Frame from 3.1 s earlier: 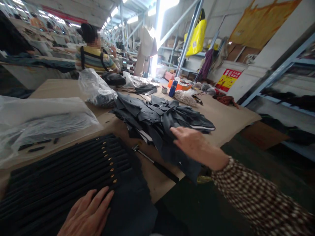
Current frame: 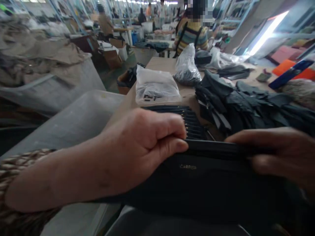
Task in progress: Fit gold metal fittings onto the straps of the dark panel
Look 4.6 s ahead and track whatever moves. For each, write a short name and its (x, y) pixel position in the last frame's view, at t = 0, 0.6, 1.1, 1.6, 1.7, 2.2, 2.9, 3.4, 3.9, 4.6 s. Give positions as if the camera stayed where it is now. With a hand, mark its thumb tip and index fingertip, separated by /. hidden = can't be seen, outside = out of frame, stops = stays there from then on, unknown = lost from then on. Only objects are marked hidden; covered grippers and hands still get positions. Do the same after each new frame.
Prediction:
dark fabric panel with zipper: (190, 178) (168, 168) (163, 159) (161, 158) stops
dark fabric panel with zipper: hidden hidden hidden hidden hidden (232, 113) (232, 113) (227, 106) (260, 99) (236, 138)
left hand: (176, 137)/(171, 144) (166, 139)/(161, 139) (178, 156)/(183, 150) (177, 159)/(182, 150) stops

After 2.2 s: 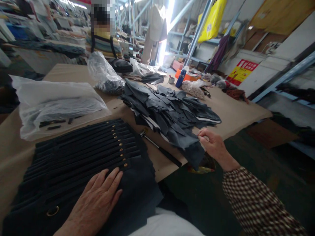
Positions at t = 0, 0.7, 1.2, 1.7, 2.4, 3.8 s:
dark fabric panel with zipper: (160, 115) (160, 115) (154, 107) (165, 98) (160, 135) (109, 223)
right hand: (201, 136)/(200, 139) (175, 114)/(173, 114) (150, 102)/(148, 102) (176, 70)/(173, 70) (170, 89)/(168, 91) (134, 166)/(139, 170)

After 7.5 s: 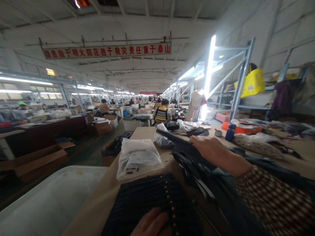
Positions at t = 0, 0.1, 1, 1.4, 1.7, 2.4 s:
dark fabric panel with zipper: (192, 152) (181, 169) outside outside outside outside
right hand: (195, 145)/(191, 145) (191, 171)/(187, 173) outside outside outside outside

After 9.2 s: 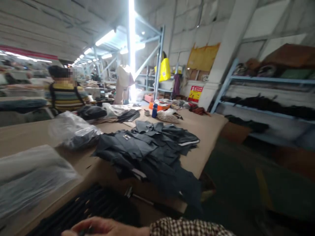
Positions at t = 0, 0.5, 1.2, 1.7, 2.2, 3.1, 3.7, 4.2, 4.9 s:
bunch of dark tabs with gold fittings: outside outside outside outside outside (57, 206) (58, 207) (51, 209) outside
small dark tab with gold fitting: hidden (107, 210) outside outside (88, 230) (78, 195) (78, 197) (77, 197) hidden
right hand: outside (100, 217)/(95, 227) outside outside (90, 231)/outside (85, 194)/(79, 200) (84, 195)/(78, 204) (83, 197)/(79, 204) (73, 187)/(73, 187)

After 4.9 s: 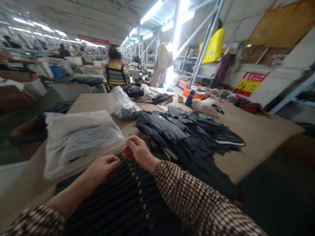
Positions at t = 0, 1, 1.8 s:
bunch of dark tabs with gold fittings: (112, 172) (117, 159) (117, 160)
left hand: (126, 160)/(121, 165) (123, 155)/(123, 158) (123, 157)/(123, 160)
right hand: (125, 144)/(124, 144) (130, 153)/(127, 155) (134, 155)/(130, 157)

